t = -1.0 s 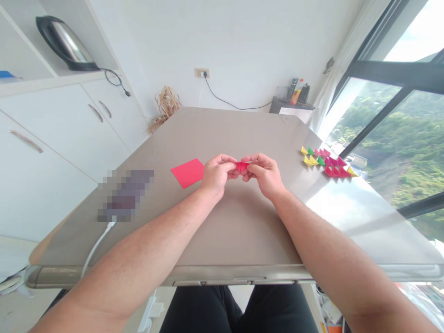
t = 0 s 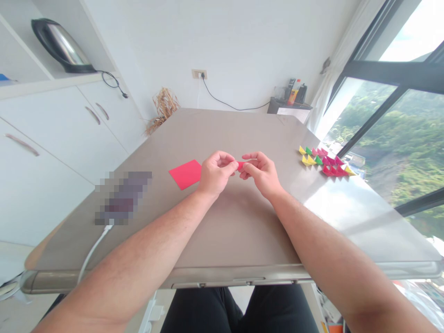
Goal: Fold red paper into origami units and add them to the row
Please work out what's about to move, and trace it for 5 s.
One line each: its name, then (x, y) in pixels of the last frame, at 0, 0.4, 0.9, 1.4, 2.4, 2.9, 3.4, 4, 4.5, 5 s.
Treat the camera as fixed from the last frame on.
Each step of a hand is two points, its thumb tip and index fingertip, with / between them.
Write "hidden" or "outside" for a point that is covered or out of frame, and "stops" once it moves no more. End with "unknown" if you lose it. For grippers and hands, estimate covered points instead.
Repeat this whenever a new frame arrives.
left hand: (239, 163)/(234, 162) (239, 164)/(238, 162) (238, 164)/(238, 164) (240, 165)/(239, 166) (240, 167)/(238, 169) (241, 165)/(240, 167) (238, 169)/(238, 171) (239, 166)/(237, 168) (239, 165)/(237, 167) (238, 167)/(234, 169)
right hand: (244, 167)/(244, 162) (241, 164)/(240, 166) (241, 164)/(241, 166) (241, 166)/(242, 169) (242, 169)/(241, 171) (243, 168)/(242, 171) (242, 172)/(243, 177) stops

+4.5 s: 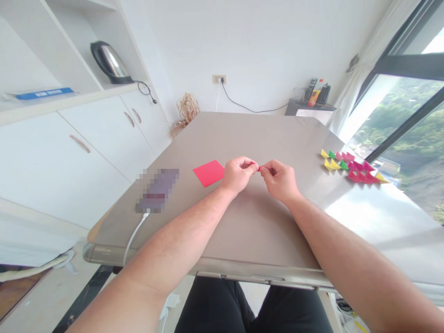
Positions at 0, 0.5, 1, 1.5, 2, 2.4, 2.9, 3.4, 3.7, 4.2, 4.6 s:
left hand: (259, 166)/(257, 167) (258, 167)/(254, 169) (257, 164)/(255, 167) (259, 169)/(258, 170) (263, 171)/(262, 166) (260, 172)/(260, 166) (258, 169)/(262, 164) (262, 174)/(264, 163) (265, 173)/(264, 163) (262, 174)/(263, 163) (261, 174)/(264, 164)

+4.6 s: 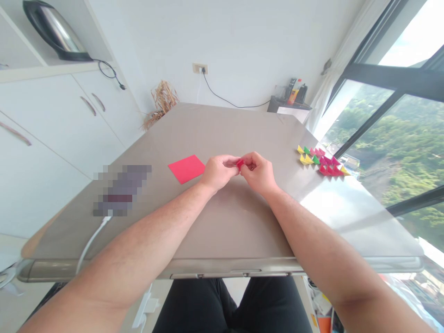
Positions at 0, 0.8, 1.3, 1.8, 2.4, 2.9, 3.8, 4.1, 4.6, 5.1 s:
small folded red origami paper: (240, 164) (234, 158) (233, 156) (233, 156) (235, 156) stops
left hand: (241, 169)/(244, 160) (239, 162)/(235, 155) (232, 153)/(231, 154) (231, 153)/(230, 151) (236, 155)/(234, 152) (235, 155)/(233, 152) (236, 156)/(234, 153) (236, 156)/(233, 152) stops
right hand: (243, 168)/(241, 166) (244, 163)/(243, 164) (238, 166)/(231, 159) (238, 167)/(230, 159) (237, 167)/(231, 158) (238, 165)/(231, 160) (238, 166)/(231, 161) (239, 166)/(233, 162) (234, 164)/(235, 165) (238, 160)/(239, 166)

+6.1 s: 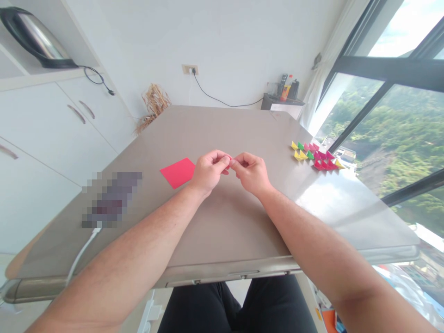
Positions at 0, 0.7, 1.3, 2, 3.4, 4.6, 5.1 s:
left hand: (232, 158)/(231, 162) (233, 160)/(230, 163) (231, 164)/(229, 169) (228, 161)/(226, 163) (231, 168)/(231, 175) (230, 170)/(233, 178) (229, 172)/(233, 179)
right hand: (229, 160)/(233, 169) (231, 160)/(236, 168) (233, 162)/(238, 169) (233, 166)/(234, 167) (236, 169)/(235, 171) stops

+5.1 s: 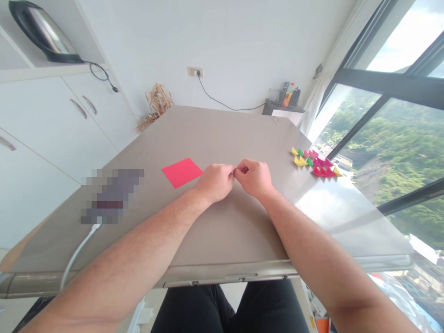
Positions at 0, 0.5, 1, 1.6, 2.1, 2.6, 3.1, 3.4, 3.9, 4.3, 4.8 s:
small folded red origami paper: (234, 171) (233, 167) (232, 170) (233, 168) (233, 167) (232, 167) (232, 169) (233, 171) (233, 175) (231, 167) (230, 163)
left hand: (230, 174)/(234, 182) (231, 171)/(230, 178) (235, 171)/(233, 179) (234, 170)/(230, 175) (237, 166)/(231, 169) (238, 165)/(231, 169) (237, 167)/(229, 168) (236, 170)/(229, 169) (237, 174)/(230, 173) (234, 166)/(226, 167) (233, 160)/(226, 163)
right hand: (240, 172)/(238, 175) (237, 172)/(239, 177) (237, 170)/(240, 179) (236, 166)/(236, 168) (233, 165)/(235, 169) (233, 166)/(236, 172) (233, 168)/(236, 172) (234, 169)/(236, 171) (233, 172)/(236, 175) (230, 168)/(236, 172) (229, 165)/(233, 172)

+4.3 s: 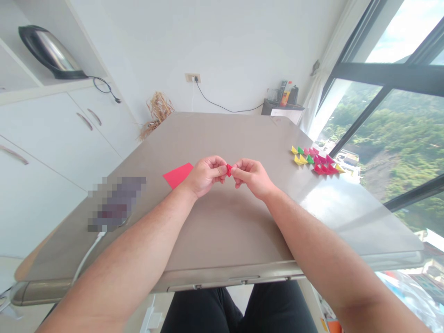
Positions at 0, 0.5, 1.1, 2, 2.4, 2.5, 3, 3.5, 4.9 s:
left hand: (232, 168)/(225, 170) (230, 163)/(224, 166) (231, 166)/(229, 168) (230, 174)/(231, 176) (227, 166)/(226, 167) (227, 164)/(225, 165) (226, 161)/(223, 162) (225, 158)/(219, 161) (231, 163)/(229, 164)
right hand: (228, 170)/(234, 174) (226, 168)/(232, 175) (232, 172)/(234, 173) (235, 174)/(236, 176) (236, 170)/(237, 169) (237, 170)/(237, 166) (233, 173)/(229, 169) (232, 166)/(234, 168) (233, 165)/(231, 163)

